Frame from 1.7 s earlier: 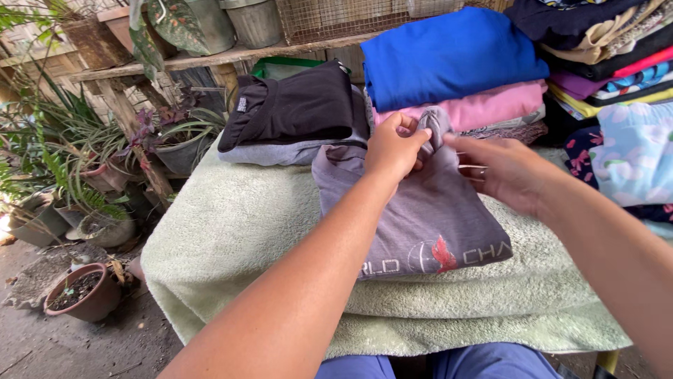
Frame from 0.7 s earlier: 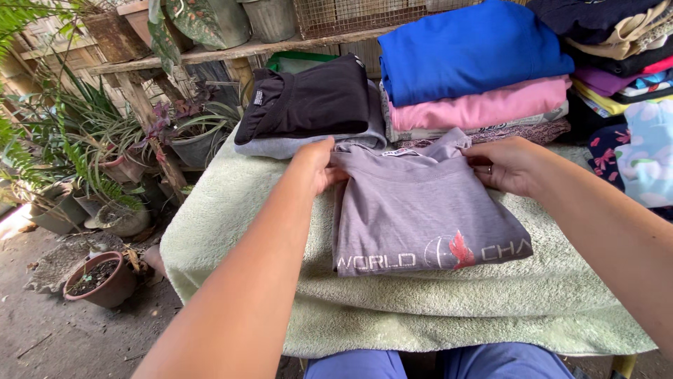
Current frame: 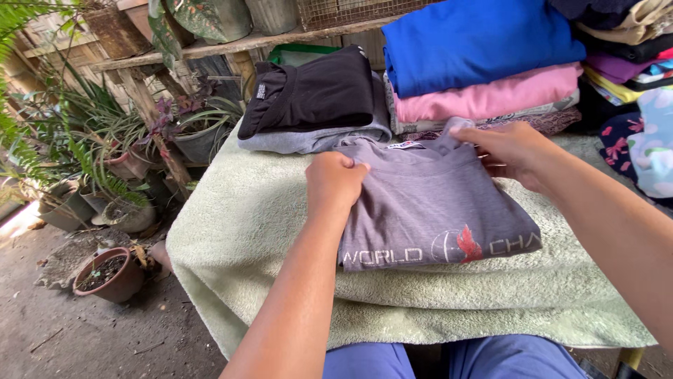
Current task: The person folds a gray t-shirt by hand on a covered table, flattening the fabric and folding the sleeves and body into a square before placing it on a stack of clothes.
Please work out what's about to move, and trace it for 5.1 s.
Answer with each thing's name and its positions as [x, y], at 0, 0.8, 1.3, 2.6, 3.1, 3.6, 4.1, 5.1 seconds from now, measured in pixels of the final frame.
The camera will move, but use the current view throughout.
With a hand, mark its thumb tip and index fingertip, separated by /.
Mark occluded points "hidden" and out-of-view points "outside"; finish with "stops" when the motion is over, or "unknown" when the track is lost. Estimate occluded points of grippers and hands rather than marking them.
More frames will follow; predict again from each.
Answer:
left hand: [366, 166]/[354, 179] [351, 171]/[331, 161] [365, 209]/[349, 227] [334, 152]/[327, 169] [346, 149]/[333, 151] [395, 161]/[378, 145] [367, 191]/[342, 207] [351, 233]/[347, 231]
right hand: [458, 134]/[465, 150] [454, 146]/[458, 134] [482, 165]/[489, 173] [467, 166]/[477, 153] [456, 152]/[453, 137] [409, 181]/[414, 147] [476, 181]/[491, 182] [509, 205]/[508, 212]

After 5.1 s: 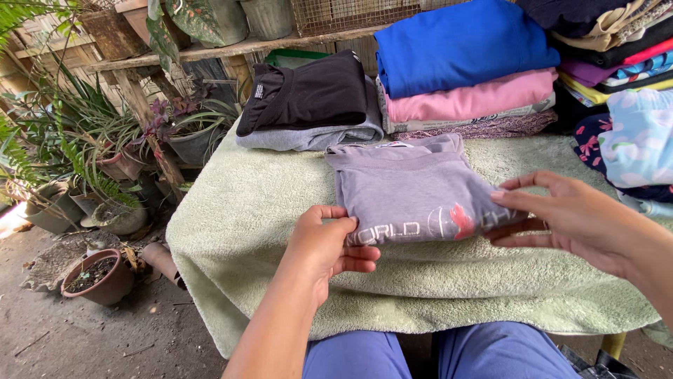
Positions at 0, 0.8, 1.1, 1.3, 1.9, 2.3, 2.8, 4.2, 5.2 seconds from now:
gray printed t-shirt: [416, 192] [436, 183] [445, 171] [427, 182] [376, 155] [315, 59] [319, 77] [302, 75] [307, 71]
left hand: [350, 218]/[346, 217] [395, 202]/[326, 205] [320, 223]/[405, 201] [278, 186]/[356, 157] [307, 150]/[318, 139] [267, 43]/[248, 38] [272, 77]/[274, 59] [361, 49]/[376, 36] [377, 69]/[362, 46]
right hand: [499, 191]/[498, 199] [454, 166]/[442, 172] [493, 153]/[473, 151] [491, 154]/[460, 157] [411, 116]/[414, 96] [338, 48]/[357, 10] [352, 90]/[364, 51] [407, 75]/[400, 52] [395, 75]/[407, 30]

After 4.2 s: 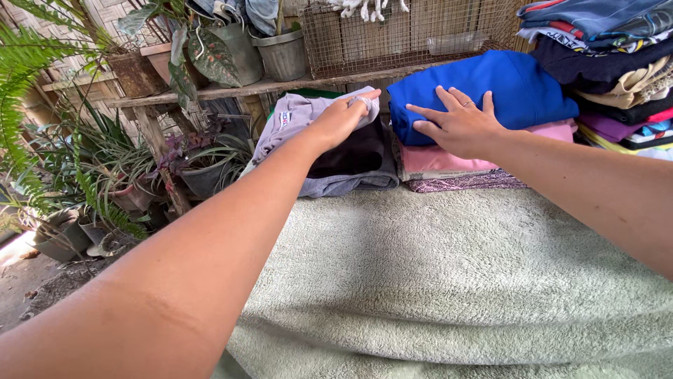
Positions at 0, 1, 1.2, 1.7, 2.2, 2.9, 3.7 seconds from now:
left hand: [370, 105]/[385, 92] [385, 123]/[371, 99] [384, 124]/[369, 100] [448, 111]/[428, 80] [445, 110]/[425, 86] [441, 152]/[457, 100] [452, 115]/[426, 82]
right hand: [415, 131]/[409, 107] [403, 129]/[415, 86] [406, 127]/[417, 84] [469, 118]/[491, 74] [472, 119]/[492, 79] [507, 169]/[515, 91] [497, 125]/[521, 77]

